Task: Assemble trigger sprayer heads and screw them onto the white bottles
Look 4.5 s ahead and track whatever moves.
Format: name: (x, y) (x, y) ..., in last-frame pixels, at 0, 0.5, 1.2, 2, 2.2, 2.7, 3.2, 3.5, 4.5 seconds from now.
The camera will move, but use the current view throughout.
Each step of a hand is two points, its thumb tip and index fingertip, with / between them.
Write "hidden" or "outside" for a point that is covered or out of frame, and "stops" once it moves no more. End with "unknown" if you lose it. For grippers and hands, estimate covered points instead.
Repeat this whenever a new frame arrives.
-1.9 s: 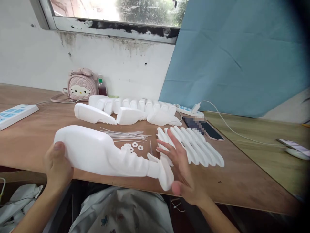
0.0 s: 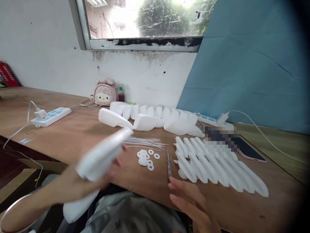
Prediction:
white spray bottle with trigger head: (90, 184) (74, 129) (76, 119) (94, 103) (97, 100) stops
white trigger sprayer head: (187, 170) (187, 170) (187, 170) (187, 170) (186, 168) (182, 163) (174, 152) (154, 135) (153, 138)
white ring gasket: hidden hidden hidden hidden hidden hidden (147, 148) (148, 125) (152, 133)
left hand: (114, 176)/(120, 153) (82, 113)/(76, 104) (86, 125)/(71, 119) unknown
right hand: (176, 226)/(170, 198) (164, 204)/(157, 192) (160, 202)/(152, 192) (158, 186)/(150, 177) (167, 172)/(162, 165) (178, 163)/(174, 155) (179, 155)/(177, 142) (158, 140)/(161, 137) (157, 143)/(159, 139)

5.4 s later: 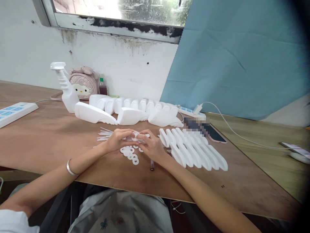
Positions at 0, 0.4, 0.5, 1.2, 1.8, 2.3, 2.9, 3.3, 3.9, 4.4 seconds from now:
thin white dip tube: hidden hidden hidden hidden hidden hidden hidden (128, 124) (124, 120) (115, 111)
left hand: (137, 145)/(134, 141) (137, 142)/(134, 136) (137, 141)/(135, 134) (137, 139)/(139, 134) (138, 137)/(139, 137) (119, 133)/(119, 135) (118, 132)/(119, 134) (127, 118)/(126, 117) (125, 116)/(122, 117) (127, 118)/(124, 120)
right hand: (139, 142)/(135, 136) (140, 140)/(138, 131) (141, 139)/(143, 126) (142, 138)/(139, 131) (142, 139)/(141, 133) (142, 136)/(145, 131) (139, 139)/(142, 133) (137, 141)/(139, 133) (136, 142)/(137, 133) (136, 142)/(136, 134)

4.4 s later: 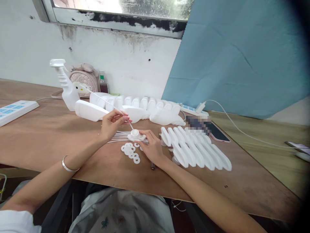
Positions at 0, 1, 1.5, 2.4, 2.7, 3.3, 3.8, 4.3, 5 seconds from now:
white plastic bottle: (92, 111) (92, 111) (92, 111) (94, 112) (74, 108) (73, 104) (113, 112) (117, 116) (115, 116)
white trigger sprayer head: (136, 137) (135, 138) (136, 138) (143, 133) (143, 133) (139, 136) (152, 131) (153, 132) (152, 134)
thin white dip tube: (115, 109) (118, 101) (116, 105) (119, 103) (120, 103) (114, 112) hidden hidden hidden
left hand: (128, 117)/(125, 119) (135, 131)/(131, 132) (136, 134)/(133, 132) (86, 111)/(83, 104) (60, 98)/(67, 103) (52, 95)/(62, 101) (100, 100)/(103, 100) (103, 104)/(105, 105) (102, 104)/(103, 105)
right hand: (138, 141)/(138, 132) (136, 143)/(138, 139) (137, 144)/(138, 140) (142, 136)/(145, 127) (142, 137)/(146, 125) (138, 140)/(140, 129) (146, 136)/(152, 126) (146, 136)/(154, 126) (142, 138)/(153, 125)

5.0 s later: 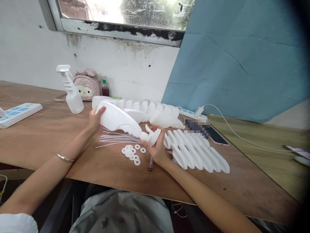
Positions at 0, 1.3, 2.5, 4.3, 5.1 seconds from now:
white plastic bottle: (117, 119) (117, 118) (117, 118) (60, 123) (78, 106)
white trigger sprayer head: (152, 137) (153, 134) (154, 133) (20, 87) (66, 74)
left hand: (104, 107)/(105, 108) (104, 108)/(105, 107) (107, 108)/(105, 103) (71, 126)/(47, 115) (83, 116)/(70, 105)
right hand: (143, 140)/(153, 127) (149, 131)/(150, 130) (144, 134)/(148, 130) (138, 142)/(138, 138) (138, 142)/(138, 138)

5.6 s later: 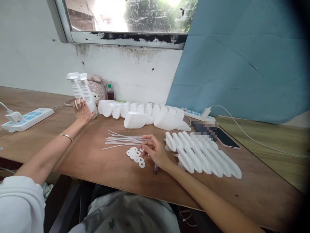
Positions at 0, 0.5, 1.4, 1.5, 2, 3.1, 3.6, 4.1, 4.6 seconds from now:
white trigger sprayer head: (170, 141) (175, 140) (150, 135) (147, 135) (143, 138) (144, 144) (144, 144) (144, 143) (147, 134)
white ring gasket: hidden hidden (135, 136) (136, 134) (138, 134) (143, 141) (142, 141) (141, 141) hidden
left hand: (97, 111)/(85, 100) (121, 120)/(123, 118) (137, 135)/(135, 135) (137, 133)/(135, 133) (137, 134)/(136, 127) (138, 150)/(140, 146) (138, 150)/(139, 145) (140, 147)/(143, 142) (136, 136)/(135, 131)
right hand: (143, 144)/(143, 140) (164, 137)/(160, 132) (150, 138)/(152, 136) (149, 138)/(152, 136) (147, 140)/(153, 141) (142, 150)/(141, 144) (142, 150)/(140, 145) (142, 148)/(143, 138) (148, 139)/(151, 134)

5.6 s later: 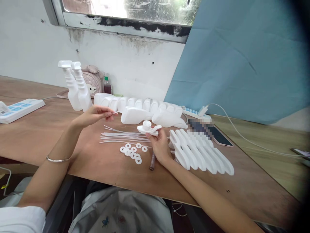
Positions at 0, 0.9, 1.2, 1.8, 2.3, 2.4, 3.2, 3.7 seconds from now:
white trigger sprayer head: (148, 129) (139, 135) stops
thin white dip tube: (108, 114) (111, 106) (112, 106) (110, 101) (110, 96) (111, 98) (98, 118) (108, 112)
left hand: (114, 115)/(117, 115) (123, 113)/(118, 110) (122, 112)/(118, 110) (128, 118)/(122, 115) (135, 129)/(132, 128) stops
right hand: (147, 133)/(152, 128) (142, 138)/(141, 132) (142, 139)/(141, 132) (142, 139)/(141, 133) (142, 139)/(143, 135) (141, 139)/(143, 135) (141, 140)/(145, 137) (139, 140)/(142, 135)

